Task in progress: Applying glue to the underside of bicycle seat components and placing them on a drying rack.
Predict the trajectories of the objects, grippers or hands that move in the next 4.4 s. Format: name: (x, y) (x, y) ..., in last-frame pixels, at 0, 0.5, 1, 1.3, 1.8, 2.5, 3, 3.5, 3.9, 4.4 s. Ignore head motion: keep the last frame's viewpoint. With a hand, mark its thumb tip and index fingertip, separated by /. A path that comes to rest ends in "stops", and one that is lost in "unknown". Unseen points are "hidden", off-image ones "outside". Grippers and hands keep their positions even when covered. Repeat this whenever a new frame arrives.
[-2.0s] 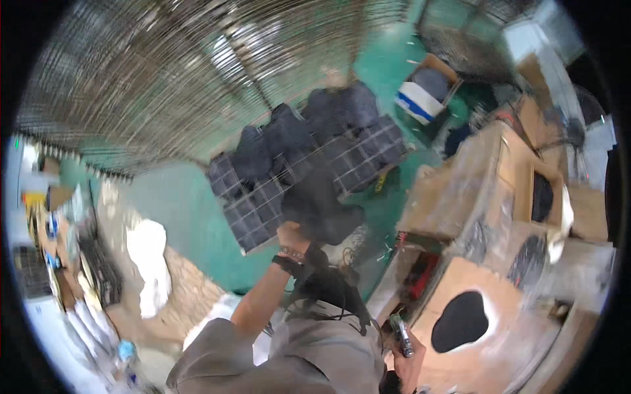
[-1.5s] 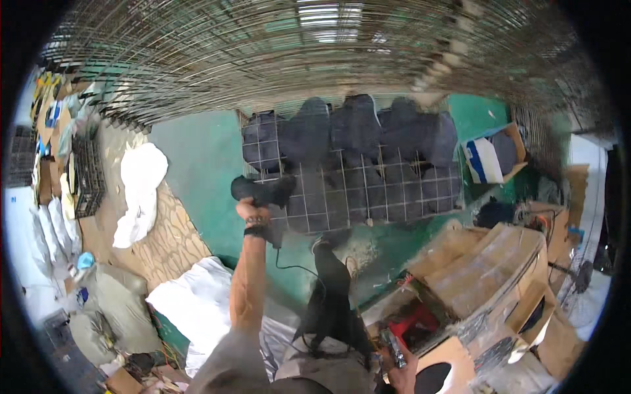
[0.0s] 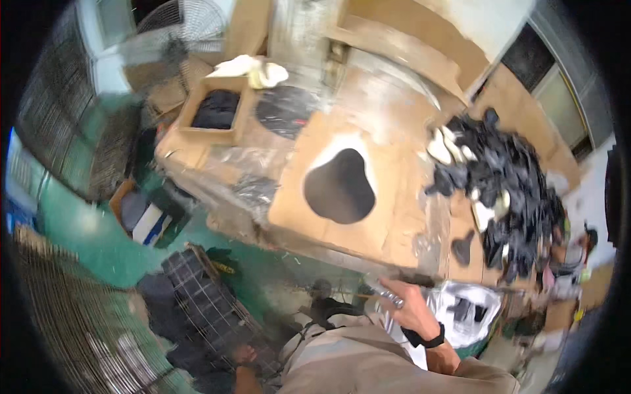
metal glue spray gun: (386, 295) (430, 250) (426, 258) (401, 278) (412, 243) (415, 253) (406, 271) (399, 281) (417, 302) (422, 287)
black bicycle seat cover: (340, 189) (340, 189) (340, 189) (340, 189) (340, 189) (340, 189) (340, 189) (340, 189) (347, 188) (353, 185)
left hand: (241, 344)/(243, 346) (258, 285)/(261, 285) (249, 288)/(248, 287) (253, 252)/(256, 253) (244, 280)/(241, 282) (255, 262)/(259, 262) (255, 270)/(256, 272) (285, 215)/(285, 211) (306, 205)/(301, 194) (310, 190)/(310, 188)
right hand: (383, 302)/(384, 278) (425, 263)/(433, 237) (419, 269)/(431, 244) (395, 290)/(401, 262) (405, 254)/(417, 229) (409, 265)/(419, 239) (404, 285)/(409, 256) (392, 290)/(401, 265) (409, 312)/(419, 288) (416, 296)/(426, 273)

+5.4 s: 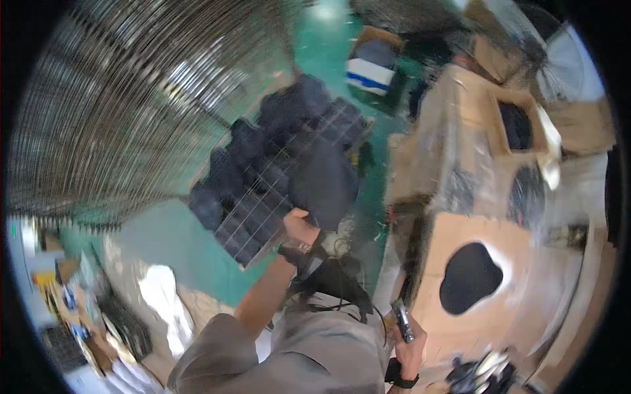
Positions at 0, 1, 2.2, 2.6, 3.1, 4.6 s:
metal glue spray gun: (403, 322) (357, 283) (437, 319) (453, 347) (467, 328) (445, 330)
black bicycle seat cover: (323, 182) (220, 251) hidden hidden hidden hidden
left hand: (304, 211)/(312, 198) (242, 268)/(242, 270) (328, 209)/(332, 214) (357, 185)/(353, 185) (374, 174)/(376, 175) (382, 168)/(381, 169)
right hand: (397, 328)/(406, 312) (358, 289)/(355, 280) (426, 321)/(444, 314) (442, 343)/(463, 346) (458, 326)/(477, 329) (435, 329)/(455, 328)

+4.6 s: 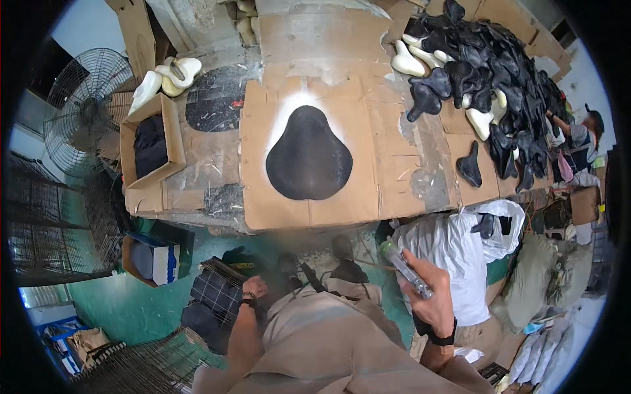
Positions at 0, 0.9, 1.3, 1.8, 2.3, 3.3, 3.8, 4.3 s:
metal glue spray gun: (406, 269) (396, 282) (417, 281) (413, 271) (409, 254) (371, 290) (346, 301) (350, 306)
black bicycle seat cover: (309, 158) (309, 158) (309, 158) (314, 158) (324, 152) (293, 365) (327, 347) (329, 342)
left hand: (256, 276)/(257, 279) (262, 255)/(264, 252) (284, 195)/(278, 189) (276, 186)/(267, 182) (276, 157)/(277, 152) (311, 367)/(299, 363) (344, 346)/(341, 345) (340, 331)/(342, 327)
right hand: (403, 284)/(405, 254) (390, 288)/(391, 262) (408, 296)/(415, 267) (409, 284)/(414, 253) (409, 264)/(407, 239) (382, 294)/(361, 290) (354, 307)/(346, 297) (360, 311)/(346, 304)

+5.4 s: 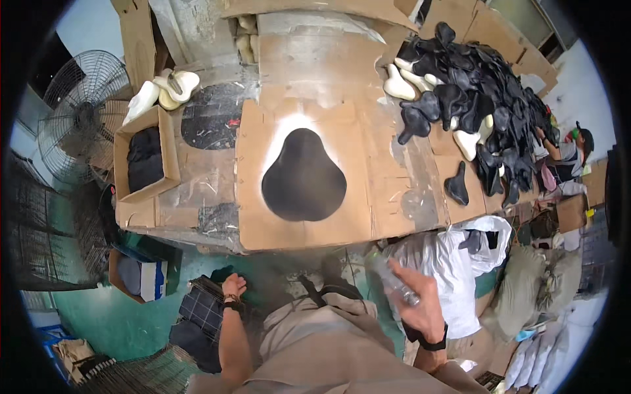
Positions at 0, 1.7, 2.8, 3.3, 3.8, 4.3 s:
metal glue spray gun: (392, 279) (403, 277) (410, 293) (404, 301) (417, 302) (408, 287)
left hand: (235, 276)/(237, 275) (255, 288)/(255, 293) (254, 279)/(258, 279) (254, 243)/(255, 242) (269, 208)/(260, 200) (260, 203)/(259, 202)
right hand: (395, 289)/(397, 260) (402, 291)/(405, 263) (406, 306)/(411, 276) (402, 314)/(406, 286) (410, 315)/(417, 288) (406, 298)/(407, 269)

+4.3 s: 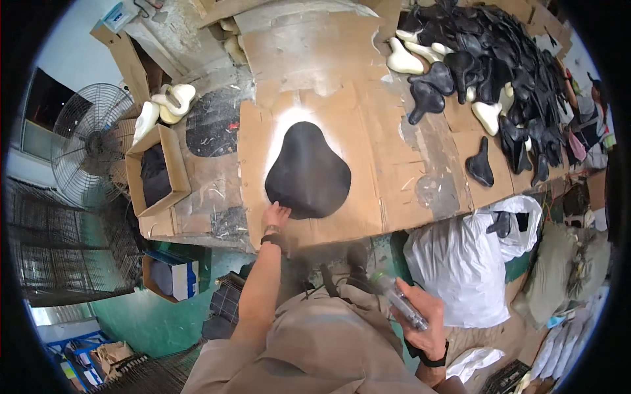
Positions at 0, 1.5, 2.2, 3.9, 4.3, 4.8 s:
metal glue spray gun: (399, 301) (356, 319) (315, 316) (376, 297) (370, 302) (381, 271)
black bicycle seat cover: (308, 174) (263, 366) (302, 360) hidden hidden hidden
left hand: (275, 201)/(274, 201) (279, 358)/(277, 354) (318, 348)/(318, 343) (272, 288)/(276, 287) stops
right hand: (397, 312)/(399, 282) (358, 329)/(347, 313) (318, 326)/(319, 311) (376, 304)/(377, 275) (371, 312)/(371, 283) (377, 285)/(385, 255)

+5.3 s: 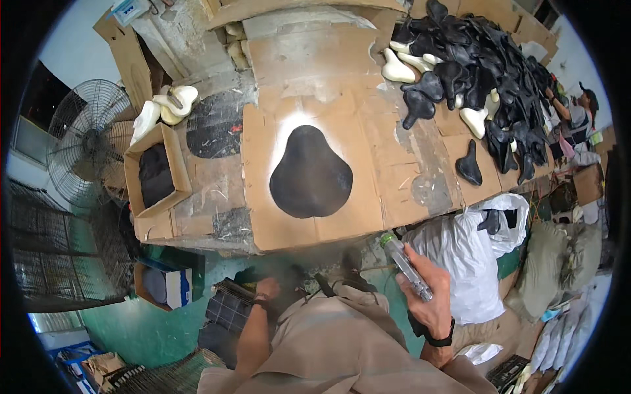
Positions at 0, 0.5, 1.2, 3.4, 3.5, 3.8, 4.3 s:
metal glue spray gun: (406, 266) (398, 288) (413, 292) (292, 308) (292, 304) (288, 302) (309, 292)
black bicycle seat cover: (311, 175) (311, 175) (311, 175) (244, 344) (245, 342) (276, 330) hidden
left hand: (278, 285)/(278, 285) (282, 296)/(278, 295) (287, 215)/(283, 210) (252, 354)/(246, 351) (262, 353)/(256, 350) (292, 328)/(289, 321) (279, 307)/(282, 305)
right hand: (402, 282)/(407, 250) (400, 299)/(399, 270) (407, 304)/(409, 274) (296, 316)/(292, 304) (296, 313)/(293, 301) (290, 309)/(289, 299) (314, 301)/(305, 284)

